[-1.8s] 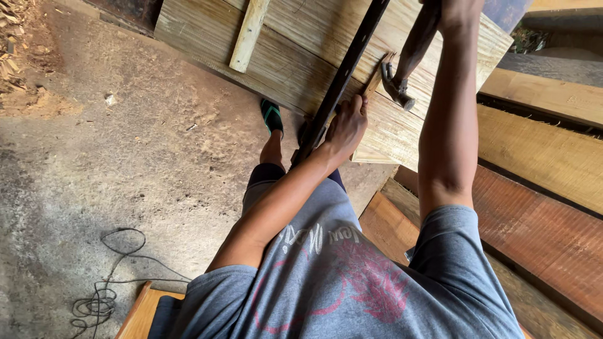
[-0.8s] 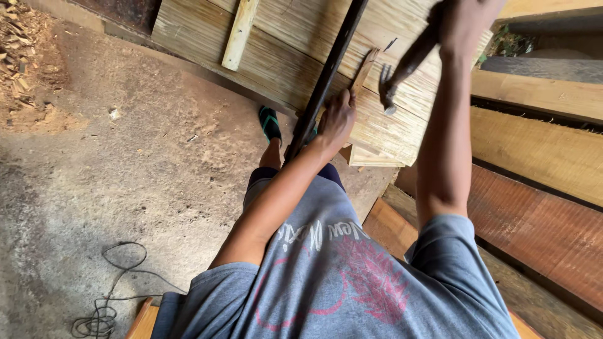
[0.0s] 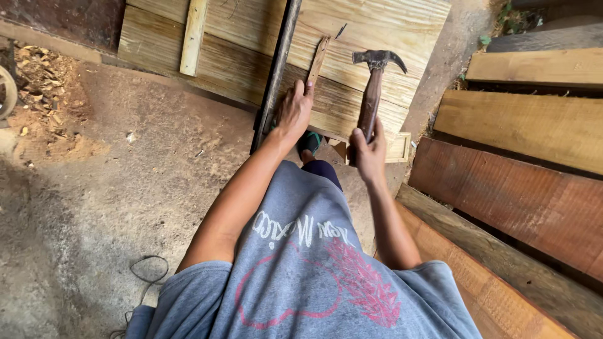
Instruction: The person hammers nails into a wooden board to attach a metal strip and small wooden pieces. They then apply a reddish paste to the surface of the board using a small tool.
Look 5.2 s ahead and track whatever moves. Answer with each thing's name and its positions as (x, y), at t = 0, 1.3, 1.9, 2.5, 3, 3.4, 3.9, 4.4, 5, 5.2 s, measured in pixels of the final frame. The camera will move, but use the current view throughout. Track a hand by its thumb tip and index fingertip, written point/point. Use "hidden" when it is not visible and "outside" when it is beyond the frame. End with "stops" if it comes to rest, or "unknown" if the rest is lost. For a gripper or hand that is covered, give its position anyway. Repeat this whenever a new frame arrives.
claw hammer with wooden handle: (372, 94) (339, 78) (369, 79) (397, 139) (385, 116) (360, 109) (321, 98) (310, 98) (312, 89) (311, 88)
left hand: (314, 86)/(307, 92) (309, 82)/(305, 79) (298, 68)/(294, 65) outside (286, 69)/(284, 64) (292, 72)/(280, 54) (292, 71)/(278, 49) (293, 71)/(275, 51) (290, 94)/(283, 85) (285, 91)/(281, 79)
right hand: (357, 130)/(372, 113) (344, 110)/(358, 96) (355, 122)/(367, 115) (378, 163)/(380, 168) (371, 152)/(374, 155) (353, 149)/(357, 146) (324, 137)/(335, 119) (316, 133)/(326, 112) (319, 127)/(328, 114) (318, 124)/(329, 107)

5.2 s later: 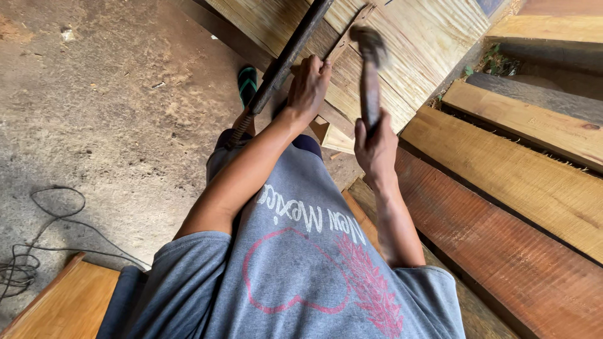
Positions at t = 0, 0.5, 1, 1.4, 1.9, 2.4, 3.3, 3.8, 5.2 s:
claw hammer with wooden handle: (370, 82) (365, 81) (386, 78) (389, 79) (371, 87) (396, 142) (388, 114) (363, 106) (355, 105)
small dark nail: (388, 2) hidden hidden hidden hidden hidden (322, 62) (322, 54) hidden
left hand: (323, 69)/(324, 55) (330, 68)/(322, 59) (329, 74)/(328, 58) (332, 69)/(330, 56) (330, 68)/(324, 55) outside (319, 65)/(318, 57) (318, 62)/(315, 45) (304, 95)/(308, 74)
right hand: (361, 121)/(379, 109) (362, 121)/(378, 111) (371, 117)/(387, 109) (371, 119)/(386, 112) (365, 120)/(378, 120) (375, 165)/(374, 176) (374, 150)/(374, 154) (352, 145)/(359, 144) (346, 144)/(364, 129)

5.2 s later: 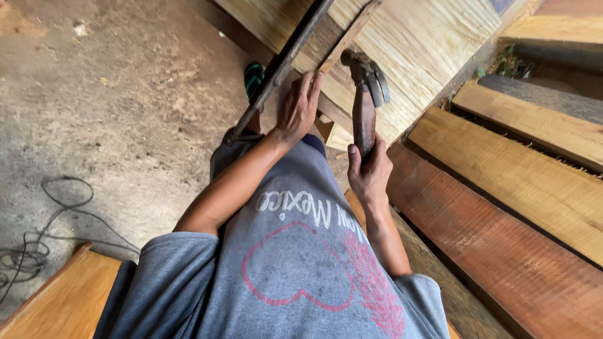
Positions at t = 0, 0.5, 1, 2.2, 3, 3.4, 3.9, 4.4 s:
claw hammer with wooden handle: (365, 105) (366, 99) (372, 103) (352, 100) (347, 121) (337, 161) (332, 147) (326, 154)
left hand: (312, 92)/(317, 71) (311, 94)/(318, 69) (311, 91)/(318, 67) (301, 95)/(313, 69) outside outside outside outside
right hand: (354, 145)/(372, 130) (356, 134)/(369, 123) (355, 133)/(369, 127) (345, 131)/(360, 125) (326, 145)/(336, 152) (312, 171)/(318, 184) (304, 158)/(308, 171) (297, 163)/(303, 175)

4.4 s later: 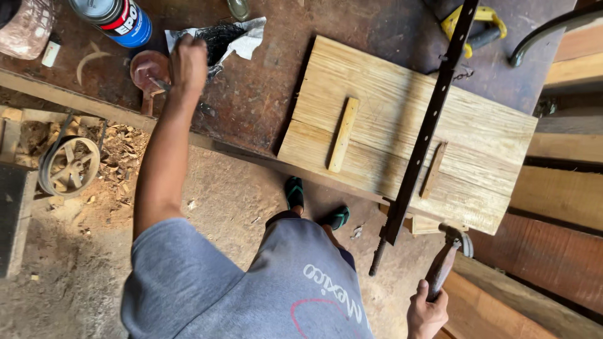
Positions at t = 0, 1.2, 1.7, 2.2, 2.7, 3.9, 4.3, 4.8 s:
claw hammer with wooden handle: (442, 264) (563, 253) (579, 236) (562, 217) (527, 190) (560, 175) (518, 202) (515, 196)
left hand: (205, 54)/(206, 51) (475, 158)/(476, 151) (449, 158)/(453, 147) (449, 158)/(451, 149) (445, 156)/(446, 143) (444, 199)/(441, 194) (442, 194)/(433, 195) (440, 195)/(433, 193)
right hand: (422, 281)/(429, 288) (532, 272)/(518, 277) (547, 258)/(534, 259) (539, 245)/(529, 243) (511, 219)/(513, 212) (535, 207)/(527, 207) (489, 220)/(474, 224) (484, 218)/(477, 222)

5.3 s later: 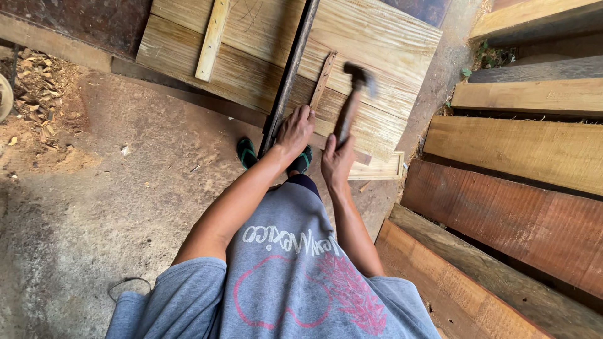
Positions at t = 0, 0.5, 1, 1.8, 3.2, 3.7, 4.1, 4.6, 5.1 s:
claw hammer with wooden handle: (351, 107) (346, 111) (340, 104) (338, 117) outside stops
long metal bar clamp: (306, 23) (306, 23) (306, 23) (306, 23) (306, 23) outside outside (245, 3) (269, 93)
left hand: (311, 119)/(308, 113) (311, 116)/(308, 111) (311, 112)/(308, 109) (294, 136)/(304, 121) (177, 63)/(178, 34) (264, 40)/(259, 7) outside (249, 26)/(249, 36) (232, 174)/(236, 174)
right hand: (333, 135)/(339, 137) (329, 135)/(337, 137) (329, 131)/(337, 136) (335, 139)/(340, 140) (248, 167)/(251, 169) (242, 171)/(237, 173) (169, 151)/(176, 151) (166, 213)/(172, 211) (159, 270)/(172, 259)

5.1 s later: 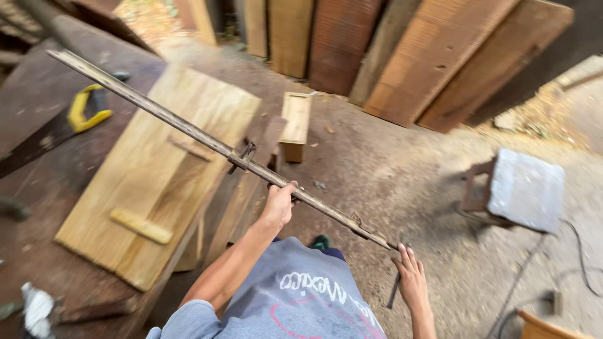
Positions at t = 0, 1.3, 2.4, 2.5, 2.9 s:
long metal bar clamp: (231, 155) (396, 74) (440, 20) (435, 10) (425, 5)
left hand: (293, 186)/(293, 182) (315, 138)/(311, 114) (363, 181)/(343, 175) (366, 194)/(346, 191) (376, 200)/(358, 202)
right hand: (402, 269)/(392, 256) (404, 55)/(419, 62) outside/(457, 4) outside outside

